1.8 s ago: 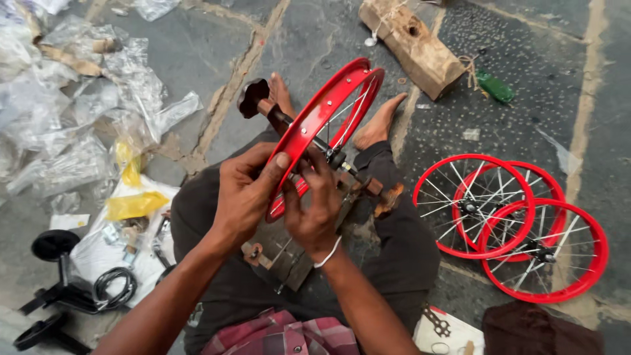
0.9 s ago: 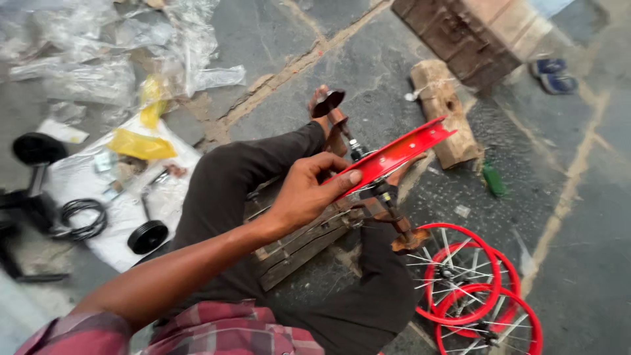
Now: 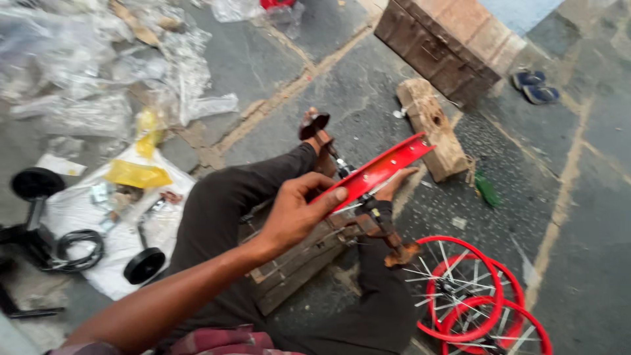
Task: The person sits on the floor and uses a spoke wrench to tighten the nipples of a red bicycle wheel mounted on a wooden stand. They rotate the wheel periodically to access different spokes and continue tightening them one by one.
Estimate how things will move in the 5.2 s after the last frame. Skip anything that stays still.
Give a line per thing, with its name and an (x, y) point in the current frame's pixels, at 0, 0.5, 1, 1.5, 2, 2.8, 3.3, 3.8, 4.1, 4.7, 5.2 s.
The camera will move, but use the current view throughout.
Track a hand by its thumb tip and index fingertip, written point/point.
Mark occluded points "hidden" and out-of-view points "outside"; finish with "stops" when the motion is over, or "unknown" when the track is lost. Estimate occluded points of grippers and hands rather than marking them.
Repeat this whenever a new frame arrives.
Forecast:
red spoked bicycle wheel: (371, 177) (386, 181) (394, 182) (392, 187) (391, 185) (391, 185) (392, 185) (393, 191) (393, 189) (397, 192) (404, 189)
small round metal spoke wrench: hidden hidden (373, 214) (359, 212) (361, 208) (363, 207) (358, 207) hidden hidden hidden hidden
left hand: (343, 193)/(343, 191) (354, 200)/(353, 192) (351, 193)/(336, 203) (344, 200)/(334, 199) (345, 195)/(339, 193) (347, 195)/(345, 192) (346, 197)/(340, 196) (355, 188)/(344, 187) (352, 193)/(342, 186) (363, 193)/(360, 183) (362, 196)/(362, 188)
right hand: (467, 242)/(463, 231) (420, 241)/(417, 231) (363, 220)/(383, 213) (355, 213)/(366, 204) (352, 218)/(365, 197) (350, 214)/(371, 202) (352, 208)/(364, 200) (360, 199)/(373, 186) (366, 199)/(367, 179) (347, 201)/(366, 200) (352, 210)/(368, 203)

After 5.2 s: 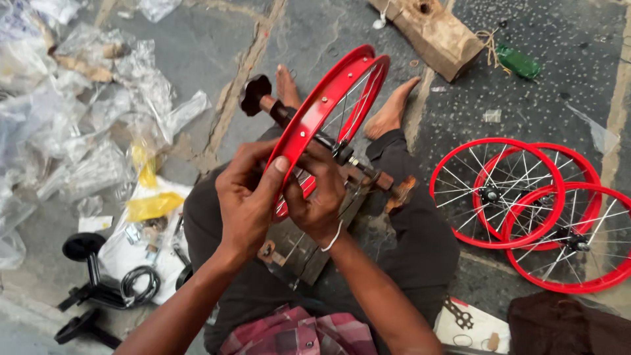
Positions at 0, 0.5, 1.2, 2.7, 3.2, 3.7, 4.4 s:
small round metal spoke wrench: hidden hidden hidden (314, 168) (301, 171) hidden hidden
left hand: (279, 162)/(282, 150) (276, 162)/(280, 164) (279, 170)/(275, 175) (282, 170)/(276, 172) (281, 165)/(282, 170) (281, 169)/(292, 173) (283, 162)/(286, 156)
right hand: (290, 176)/(302, 161) (282, 181)/(289, 163) (299, 180)/(310, 157) (317, 178)/(317, 159) (306, 178)/(295, 155) (300, 188)/(309, 161) (296, 171)/(307, 160)

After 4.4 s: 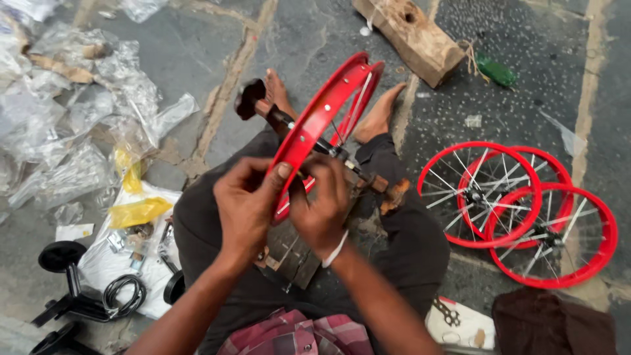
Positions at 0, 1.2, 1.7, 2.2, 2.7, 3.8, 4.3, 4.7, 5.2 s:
red spoked bicycle wheel: (325, 136) (316, 147) (323, 141) (328, 142) (341, 145) (337, 137) (335, 142) (336, 136) (343, 123)
left hand: (283, 166)/(285, 160) (284, 170)/(288, 156) (287, 163)/(284, 147) (273, 186)/(276, 175) (264, 190)/(274, 190) (286, 179)/(288, 168) (292, 173)/(287, 164) (296, 170)/(290, 153) (306, 143)/(295, 110)
right hand: (295, 176)/(306, 165) (290, 172)/(301, 161) (288, 163)/(306, 150) (315, 195)/(325, 178) (313, 201)/(328, 181) (310, 183)/(318, 169) (306, 179)/(295, 147) (297, 175)/(312, 157) (323, 156)/(329, 142)

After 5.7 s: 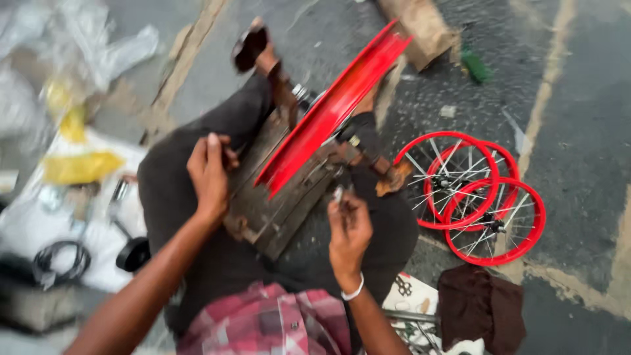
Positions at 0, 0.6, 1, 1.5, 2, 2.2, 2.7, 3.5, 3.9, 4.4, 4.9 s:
red spoked bicycle wheel: (333, 108) (333, 108) (333, 108) (333, 108) (333, 108) (333, 108) (333, 108) (337, 87) (355, 98) (384, 118) (379, 112)
small round metal spoke wrench: (339, 195) (313, 184) (306, 195) (291, 192) (276, 192) (274, 188) (277, 193) (302, 175) (307, 161) (328, 135) (328, 132)
left hand: (213, 126)/(229, 134) (304, 113)/(293, 100) (308, 101)/(298, 105) (307, 101)/(297, 109) (306, 100)/(296, 108) (306, 101)/(296, 106) (306, 99)/(294, 103) (283, 124)/(277, 108) (266, 165)/(262, 165) (298, 122)/(302, 113) (296, 120)/(303, 119)
right hand: (334, 202)/(340, 193) (307, 191)/(313, 184) (300, 203)/(307, 196) (281, 199)/(289, 198) (257, 187)/(279, 194) (263, 178)/(278, 183) (257, 180)/(280, 194) (288, 186)/(300, 171) (305, 169)/(317, 150) (324, 145)/(327, 112) (311, 136)/(319, 111)

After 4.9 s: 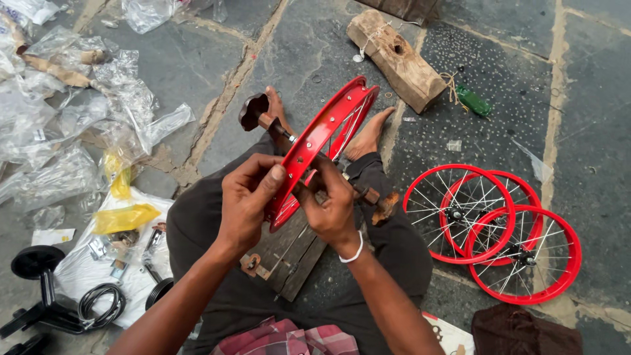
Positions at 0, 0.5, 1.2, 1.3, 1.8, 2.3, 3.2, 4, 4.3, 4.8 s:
small round metal spoke wrench: (309, 177) hidden hidden hidden hidden hidden (300, 185) (304, 188) (308, 196) (314, 208)
left hand: (278, 170)/(287, 170) (285, 168)/(292, 165) (283, 166)/(293, 161) (283, 166)/(293, 160) (282, 168)/(294, 162) (273, 180)/(278, 176) (279, 179)/(276, 186) (288, 180)/(293, 180) (289, 174)/(290, 177) (297, 166)/(298, 168)
right hand: (294, 182)/(299, 162) (304, 176)/(312, 161) (307, 173)/(317, 163) (308, 173)/(318, 164) (305, 181)/(313, 174) (310, 176)/(309, 164) (295, 196)/(283, 171) (296, 194)/(307, 184) (295, 189)/(306, 183) (304, 186)/(311, 174)

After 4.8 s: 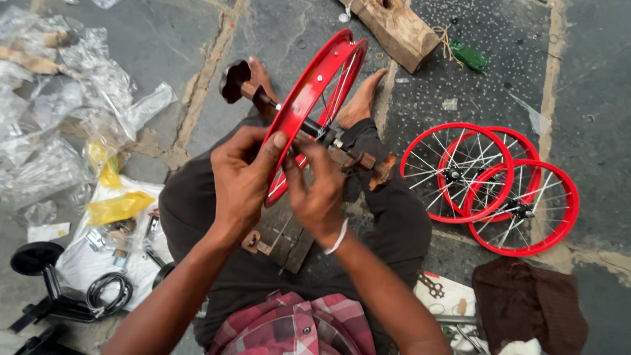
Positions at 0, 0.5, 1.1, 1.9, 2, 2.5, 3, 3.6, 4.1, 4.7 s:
red spoked bicycle wheel: (314, 114) (319, 112) (319, 112) (316, 113) (316, 113) (298, 110) (307, 113) (307, 111) stops
small round metal spoke wrench: (304, 179) (311, 190) hidden hidden hidden hidden hidden (299, 171) (305, 125) (307, 139)
left hand: (282, 134)/(284, 136) (217, 156)/(245, 164) (241, 180)/(252, 187) (268, 200)/(252, 173) (269, 199)/(254, 175) (240, 164)/(214, 141) (267, 180)/(243, 153) (258, 199)/(243, 183) (269, 138)/(262, 137) (296, 153)/(269, 114)
right hand: (291, 155)/(298, 141) (308, 195)/(314, 182) (309, 170)/(303, 153) (311, 169)/(306, 155) (311, 169)/(305, 155) (312, 171)/(309, 156) (312, 174)/(310, 159) (299, 183)/(299, 169) (296, 138)/(309, 114) (278, 131)/(296, 110)

